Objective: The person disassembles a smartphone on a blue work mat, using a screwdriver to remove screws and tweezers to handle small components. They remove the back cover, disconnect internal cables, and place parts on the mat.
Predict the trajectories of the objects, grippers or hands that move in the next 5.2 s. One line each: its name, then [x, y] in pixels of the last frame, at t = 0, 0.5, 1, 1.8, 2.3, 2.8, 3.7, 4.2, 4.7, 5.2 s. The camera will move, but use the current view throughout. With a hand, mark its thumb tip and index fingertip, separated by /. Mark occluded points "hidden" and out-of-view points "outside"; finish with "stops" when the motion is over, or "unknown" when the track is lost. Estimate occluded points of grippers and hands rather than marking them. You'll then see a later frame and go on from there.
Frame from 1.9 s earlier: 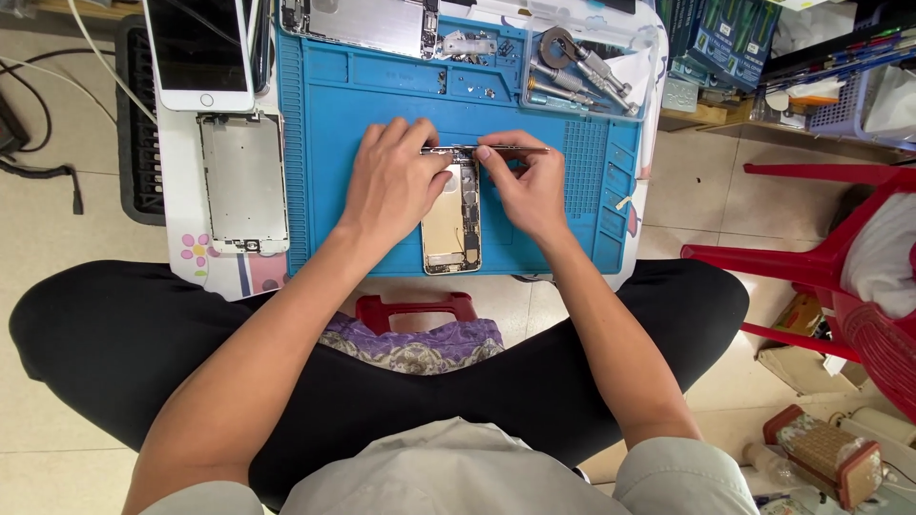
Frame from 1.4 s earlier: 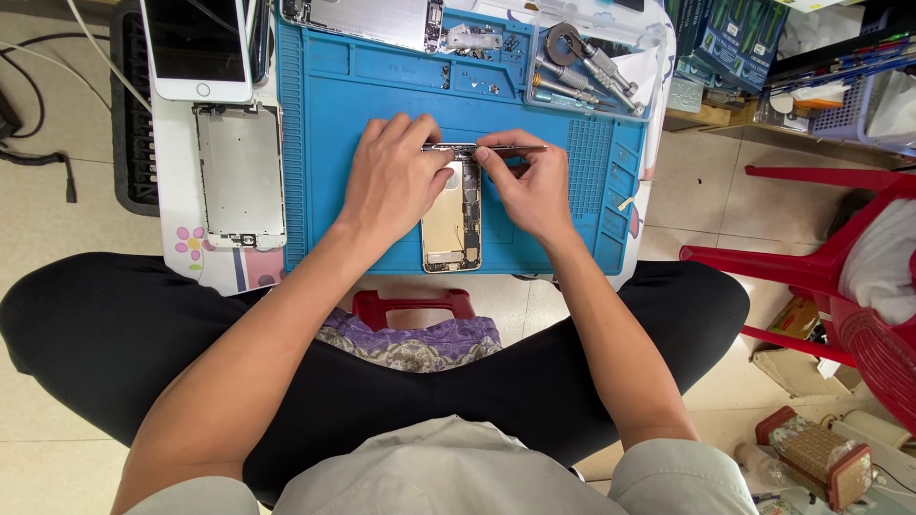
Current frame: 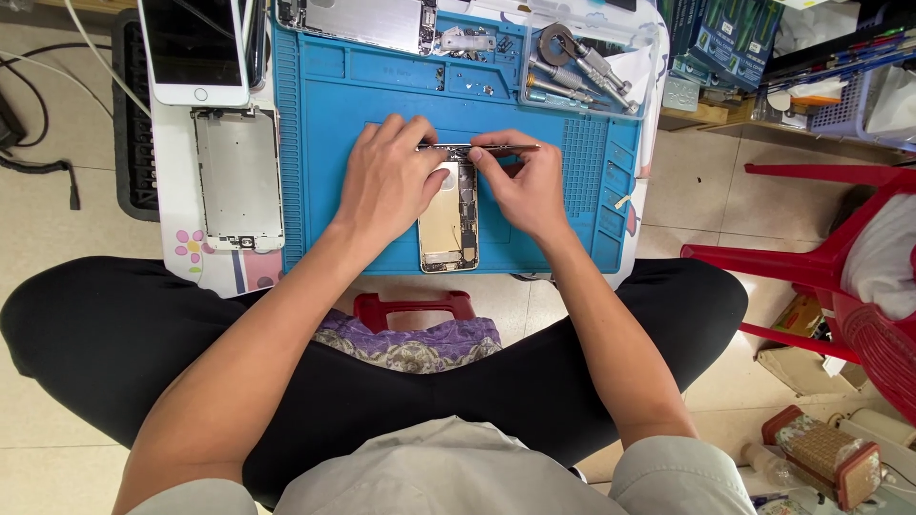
curved metal tweezers: [494, 147] [549, 136] [514, 171] [506, 202] stops
grey precision screwdriver: [607, 74] [607, 74] [607, 74] [595, 62] [534, 130] [515, 130] [493, 149] [491, 150] [482, 142] [472, 138]
right hand: [476, 149]/[472, 142] [525, 124]/[520, 117] [526, 161]/[508, 156] [594, 66]/[606, 71] [516, 138]/[520, 127] [498, 131]/[498, 124] [477, 150]/[476, 140] [476, 151]/[472, 143] [460, 145]/[468, 120] [471, 128]/[472, 123]

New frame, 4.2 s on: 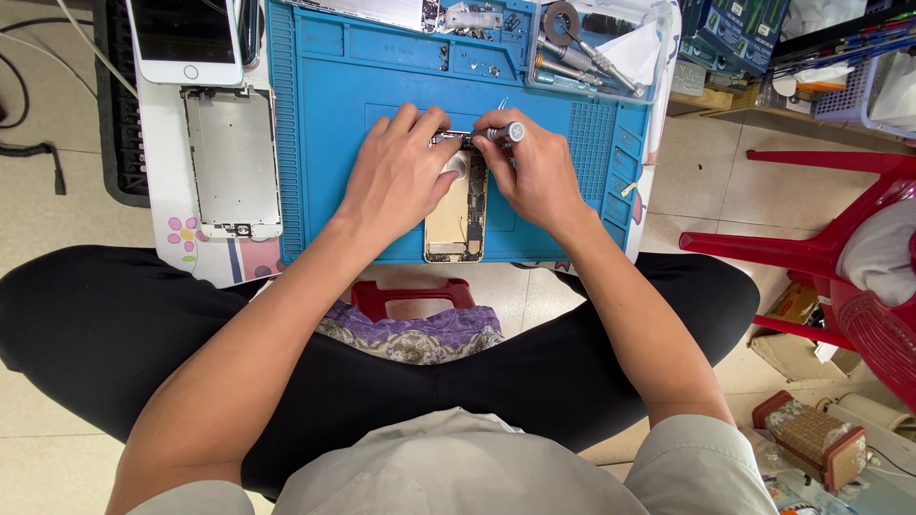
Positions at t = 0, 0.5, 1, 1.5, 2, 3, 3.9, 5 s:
curved metal tweezers: [502, 107] [502, 107] [502, 107] [502, 107] [502, 107] [502, 107] [502, 107] [511, 150]
grey precision screwdriver: [499, 134] [492, 126] [482, 121] hidden hidden hidden [619, 42] [611, 60]
left hand: [447, 175]/[455, 150] [454, 173]/[448, 147] [453, 173]/[450, 148] [451, 172]/[451, 146] [453, 173]/[451, 148] [453, 174]/[452, 146] [465, 177]/[460, 137] [460, 195]/[462, 150]
right hand: [483, 135]/[479, 127] [467, 129]/[476, 103] [479, 110]/[480, 106] [468, 108]/[474, 105] [484, 109]/[470, 98] [467, 109]/[454, 90] [644, 47]/[636, 35] [517, 159]/[523, 161]

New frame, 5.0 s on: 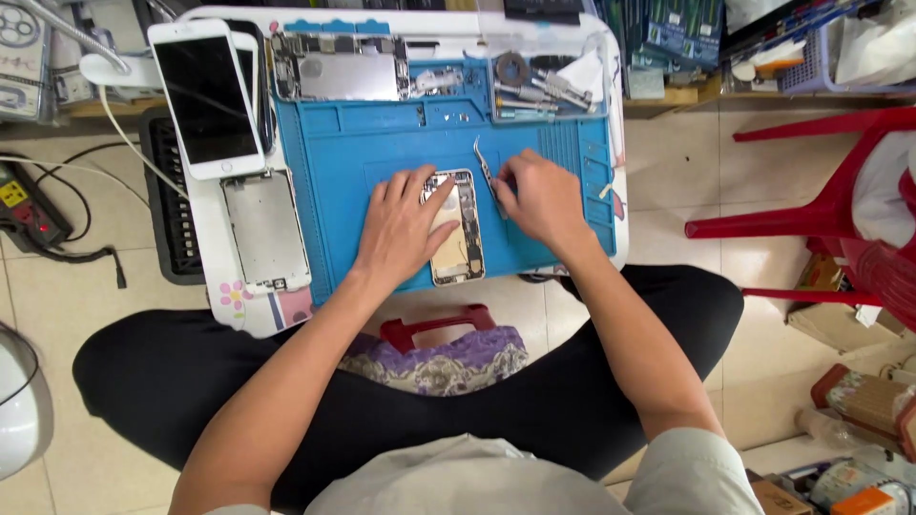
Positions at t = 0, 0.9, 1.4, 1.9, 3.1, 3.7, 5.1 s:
curved metal tweezers: [490, 177] [517, 169] [503, 140] [480, 131] [484, 170] [503, 175] [500, 216]
left hand: [455, 223]/[450, 185] [454, 215]/[452, 186] [448, 213]/[450, 189] [445, 206]/[443, 171] [435, 169]/[436, 168] [429, 154]/[432, 148] [449, 176]/[448, 159]
right hand: [498, 184]/[504, 184] [529, 172]/[527, 168] [484, 147]/[482, 139] [463, 136]/[463, 133] [463, 171]/[459, 167] [482, 169]/[478, 165] [481, 193]/[462, 195]

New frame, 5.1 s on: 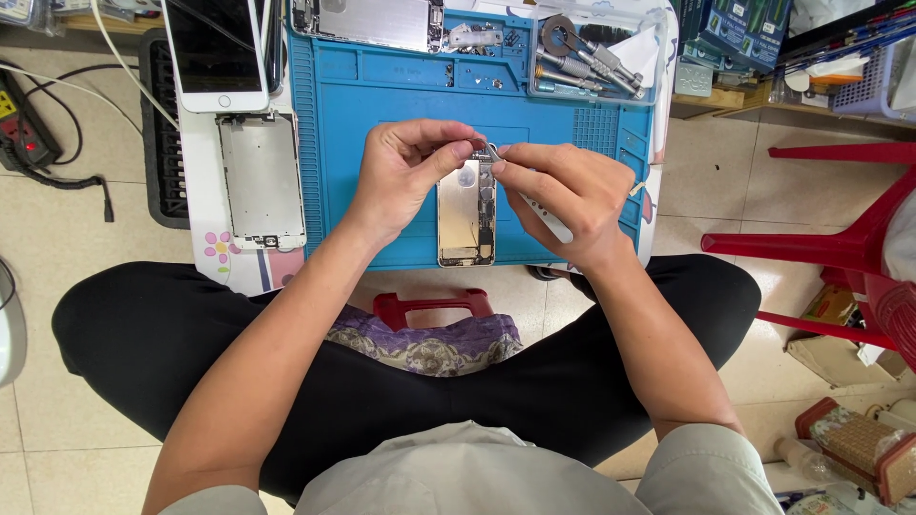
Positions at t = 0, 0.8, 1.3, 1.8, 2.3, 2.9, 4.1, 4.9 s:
curved metal tweezers: [532, 203] [531, 196] [547, 173] [526, 159] [513, 159] [518, 157] stops
left hand: [475, 148]/[476, 128] [475, 147]/[476, 128] [489, 160]/[483, 124] [461, 183]/[465, 156] [459, 184]/[463, 158] [459, 183]/[463, 159] [460, 185]/[464, 159] [464, 184]/[464, 147]
right hand: [510, 173]/[489, 172] [508, 173]/[488, 173] [507, 156]/[502, 161] [509, 151]/[506, 144] [505, 149]/[501, 143] stops

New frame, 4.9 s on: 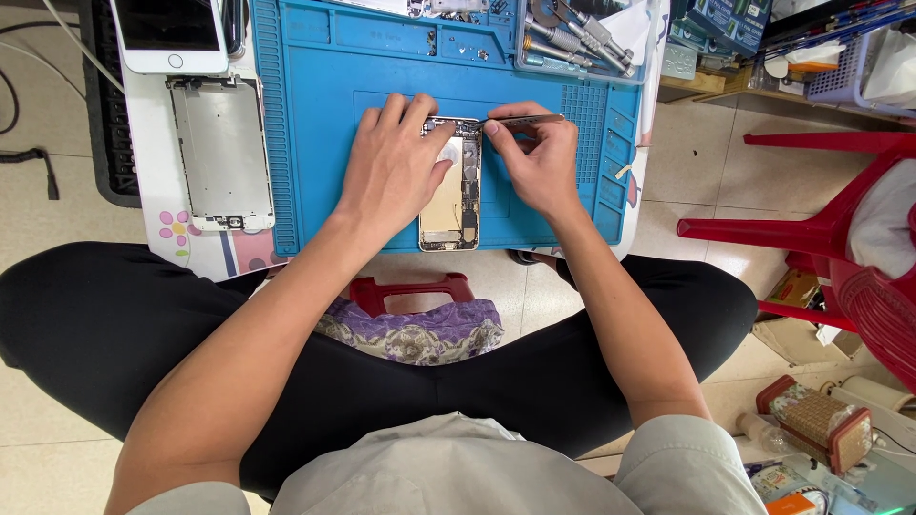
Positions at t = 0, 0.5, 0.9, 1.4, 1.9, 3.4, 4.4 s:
curved metal tweezers: [521, 120] [539, 130] [550, 110] stops
grey precision screwdriver: [601, 37] [601, 37] [601, 37] [601, 11] [612, 7] [503, 100] [487, 103]
left hand: [447, 162]/[448, 123] [442, 164]/[445, 136] [446, 159]/[447, 129] [447, 158]/[456, 132] stops
right hand: [491, 122]/[487, 119] [549, 129]/[539, 123] [584, 56]/[577, 46] [600, 28]/[603, 29] [607, 21]/[618, 17] [480, 115]/[477, 104] [460, 111]/[474, 78]

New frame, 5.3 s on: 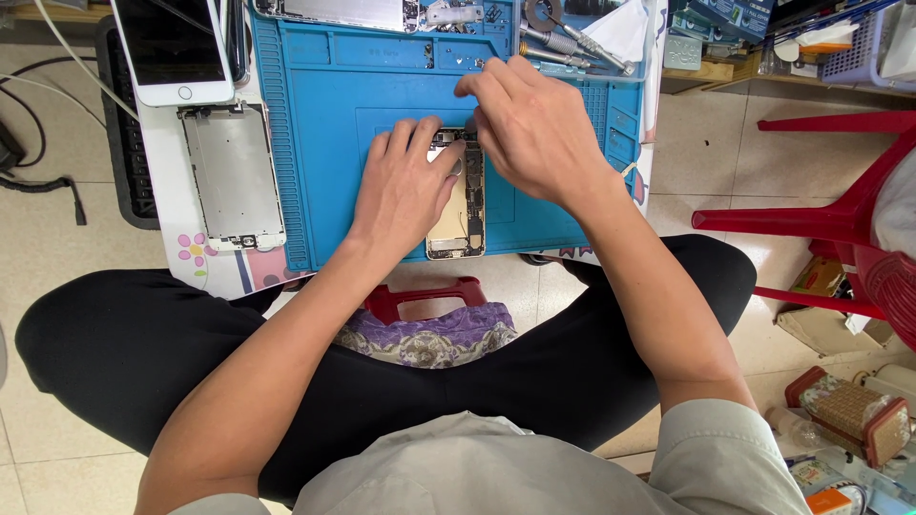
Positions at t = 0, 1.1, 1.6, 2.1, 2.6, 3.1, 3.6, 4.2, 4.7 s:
grey precision screwdriver: [474, 122] hidden hidden [610, 21] [599, 23] [600, 32] stops
right hand: [483, 110]/[471, 94] [482, 104]/[463, 90] [473, 99]/[464, 97] [628, 15]/[621, 11] [625, 25]/[616, 20] outside outside outside outside

